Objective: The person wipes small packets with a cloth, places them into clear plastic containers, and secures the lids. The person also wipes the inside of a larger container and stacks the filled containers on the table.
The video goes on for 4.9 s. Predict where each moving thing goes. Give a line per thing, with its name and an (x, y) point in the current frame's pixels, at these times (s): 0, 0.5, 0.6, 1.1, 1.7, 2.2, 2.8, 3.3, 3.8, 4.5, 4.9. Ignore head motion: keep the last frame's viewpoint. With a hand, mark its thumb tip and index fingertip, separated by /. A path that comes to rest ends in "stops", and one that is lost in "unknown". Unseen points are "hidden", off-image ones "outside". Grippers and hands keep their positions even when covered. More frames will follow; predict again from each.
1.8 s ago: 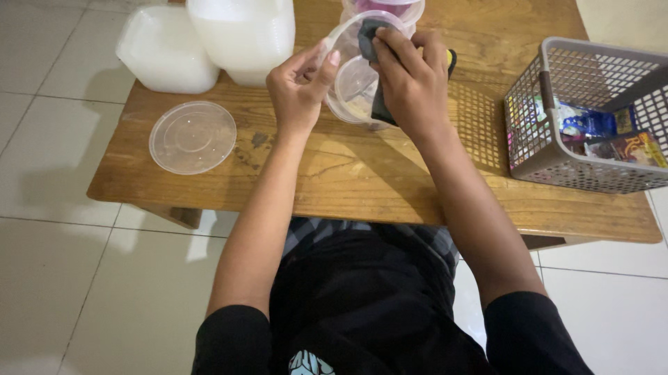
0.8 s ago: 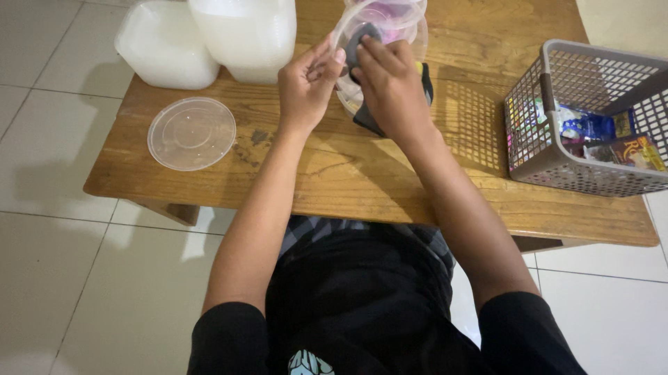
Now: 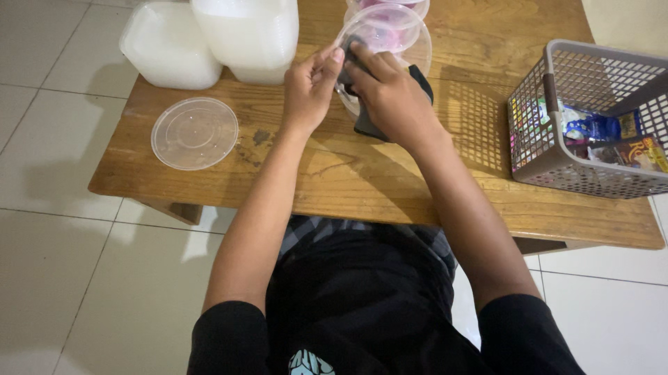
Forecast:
clear round plastic container: (384, 50) (381, 57) (380, 58) (368, 61) (366, 67) (368, 54) (381, 44) (388, 37) (380, 36) stops
grey cloth with yellow patch: (381, 104) (378, 107) (376, 107) (380, 106) (397, 96) (393, 119) (366, 113) (368, 94) (386, 117) (376, 108) (380, 102)
left hand: (341, 55)/(344, 43) (339, 55)/(343, 38) (339, 52)/(343, 66) (334, 53)/(337, 43) (330, 58)/(334, 41) (329, 64)/(331, 34) (334, 60)/(331, 22) (345, 67)/(345, 27) (338, 60)/(334, 22) (340, 60)/(340, 27) (335, 56)/(337, 25)
right hand: (357, 85)/(348, 62) (356, 76)/(352, 55) (360, 90)/(345, 69) (368, 81)/(349, 68) (379, 68)/(373, 57) (372, 90)/(369, 77) (358, 82)/(341, 63) (379, 46)/(373, 22) (383, 89)/(363, 75) (368, 79)/(357, 65) (382, 66)/(377, 51)

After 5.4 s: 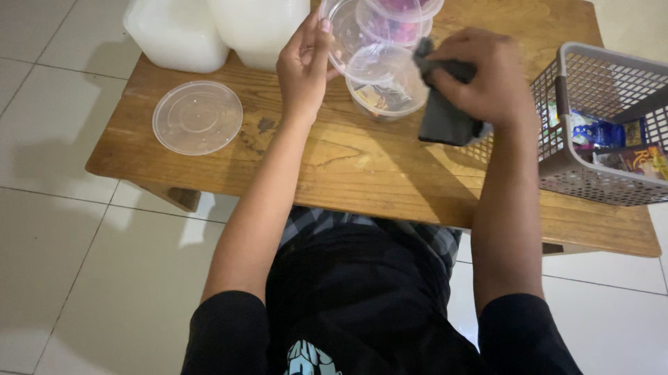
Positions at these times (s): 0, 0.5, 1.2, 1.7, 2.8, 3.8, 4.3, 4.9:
clear round plastic container: (372, 36) (375, 46) (388, 69) (390, 70) (387, 74) stops
grey cloth with yellow patch: (447, 102) (460, 138) (495, 120) stops
dark Royale sachet with yellow strip: (633, 160) (633, 160) (633, 160) (633, 160) (633, 160) outside outside outside
left hand: (324, 28)/(323, 8) (331, 33)/(332, 24) (349, 43)/(343, 68) (345, 48)/(345, 66) (567, 108)/(576, 89) (644, 146)/(625, 131) (645, 151)/(619, 135) outside
right hand: (437, 79)/(439, 61) (443, 105)/(447, 91) (436, 59)/(435, 47) (440, 60)/(446, 47) (656, 97)/(661, 84) outside outside outside

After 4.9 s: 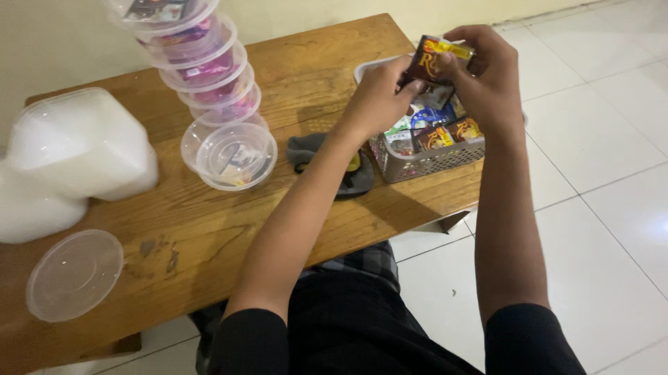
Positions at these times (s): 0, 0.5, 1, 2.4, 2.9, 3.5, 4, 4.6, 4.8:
grey cloth with yellow patch: (332, 167) (332, 167) (332, 167) (245, 155) (214, 157) (227, 168) (219, 170) (217, 182) (219, 184)
dark Royale sachet with yellow strip: (436, 63) (319, 98) (228, 111) (209, 106) (193, 106) (183, 117) (189, 111) (201, 104) (203, 105)
left hand: (421, 84)/(422, 64) (302, 84)/(309, 90) (208, 110)/(218, 100) (209, 133)/(200, 106) (195, 129)/(183, 104) (171, 129)/(172, 105) (180, 129)/(170, 101) (190, 131)/(188, 107) (194, 132)/(182, 106)
right hand: (441, 56)/(448, 38) (317, 83)/(325, 57) (280, 111)/(290, 98) (250, 117)/(248, 98) (215, 166)/(209, 116) (234, 139)/(217, 117) (224, 141)/(208, 120) (218, 158)/(200, 139) (219, 159)/(201, 141)

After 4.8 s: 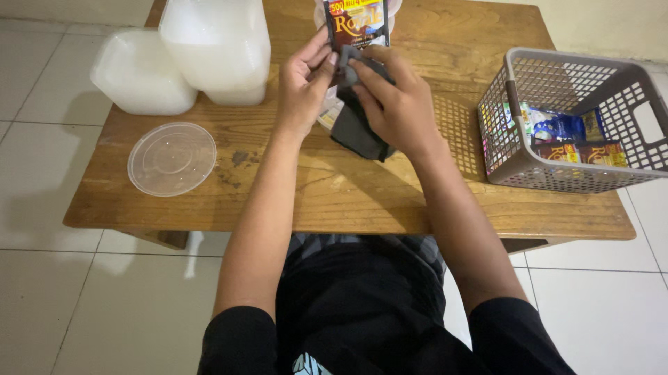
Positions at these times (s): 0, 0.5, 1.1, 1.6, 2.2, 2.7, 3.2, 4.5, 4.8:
grey cloth with yellow patch: (360, 112) (360, 110) (367, 102) (374, 89) (371, 93) (357, 98) (356, 99) (350, 104) (348, 106)
dark Royale sachet with yellow strip: (358, 27) (365, 32) (376, 44) (367, 42) (364, 41) (368, 37) (368, 40) (351, 29) (352, 29)
left hand: (337, 54)/(333, 23) (341, 63)/(343, 24) (349, 71)/(350, 28) (348, 72)/(347, 29) (348, 66)/(336, 18) (343, 63)/(339, 21) (344, 63)/(343, 24) (332, 56)/(330, 24) (333, 56)/(333, 25)
right hand: (358, 88)/(354, 63) (359, 87)/(356, 60) (374, 75)/(371, 50) (390, 56)/(391, 28) (387, 60)/(389, 33) (366, 73)/(365, 46) (366, 74)/(363, 48) (362, 83)/(359, 61) (359, 86)/(354, 64)

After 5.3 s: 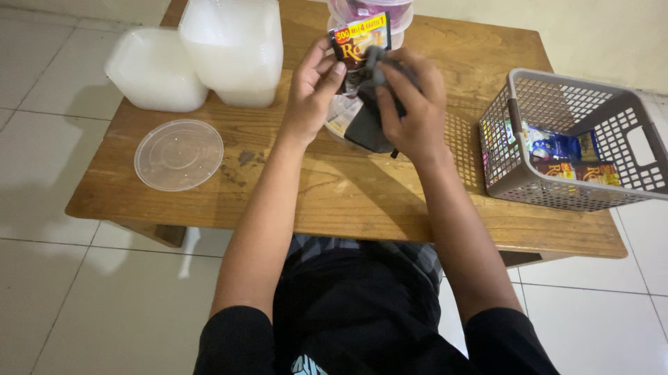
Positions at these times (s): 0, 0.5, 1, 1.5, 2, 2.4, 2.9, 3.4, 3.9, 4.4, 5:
grey cloth with yellow patch: (373, 109) (364, 109) (361, 114) (409, 113) (439, 153) stops
dark Royale sachet with yellow strip: (361, 49) (367, 55) (369, 51) (347, 47) (349, 54) (358, 63) (368, 73) (365, 84) (366, 91) (367, 99) (365, 100)
left hand: (345, 62)/(347, 33) (350, 67)/(363, 45) (344, 67)/(361, 45) (318, 54)/(330, 26) (325, 53)/(336, 36) (336, 59)/(348, 47) (344, 66)/(350, 50) (348, 75)/(343, 74) (346, 81)/(343, 78) (346, 79)/(344, 73) (342, 77)/(342, 69)
right hand: (382, 88)/(384, 67) (375, 89)/(378, 70) (364, 99)/(362, 77) (426, 81)/(431, 66) (429, 111)/(438, 104) (423, 69)/(427, 66) (390, 70)/(395, 69) (386, 84)/(394, 81) stops

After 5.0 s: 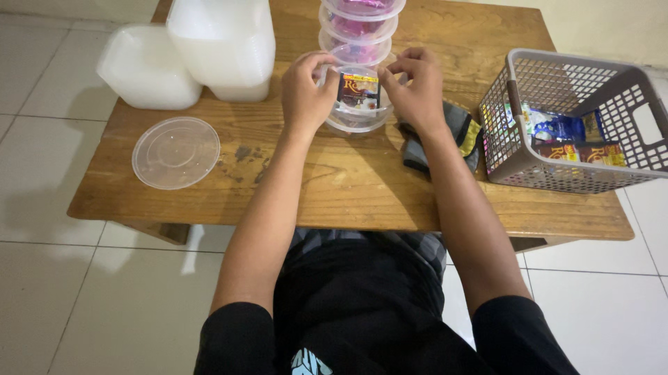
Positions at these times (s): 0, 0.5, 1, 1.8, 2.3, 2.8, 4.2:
clear round plastic lid: (176, 152) (176, 152) (176, 152) (174, 158) (184, 155) (223, 128) (364, 78)
left hand: (334, 68)/(333, 60) (334, 63)/(331, 57) (304, 77)/(302, 67) (161, 140)/(139, 124) (188, 150)/(147, 125) (204, 123)/(188, 98) (332, 86)/(329, 53)
right hand: (381, 74)/(389, 73) (383, 69)/(391, 68) (347, 77)/(351, 73) (216, 176)/(207, 142) (220, 178)/(212, 145) (251, 135)/(250, 85) (396, 93)/(390, 78)

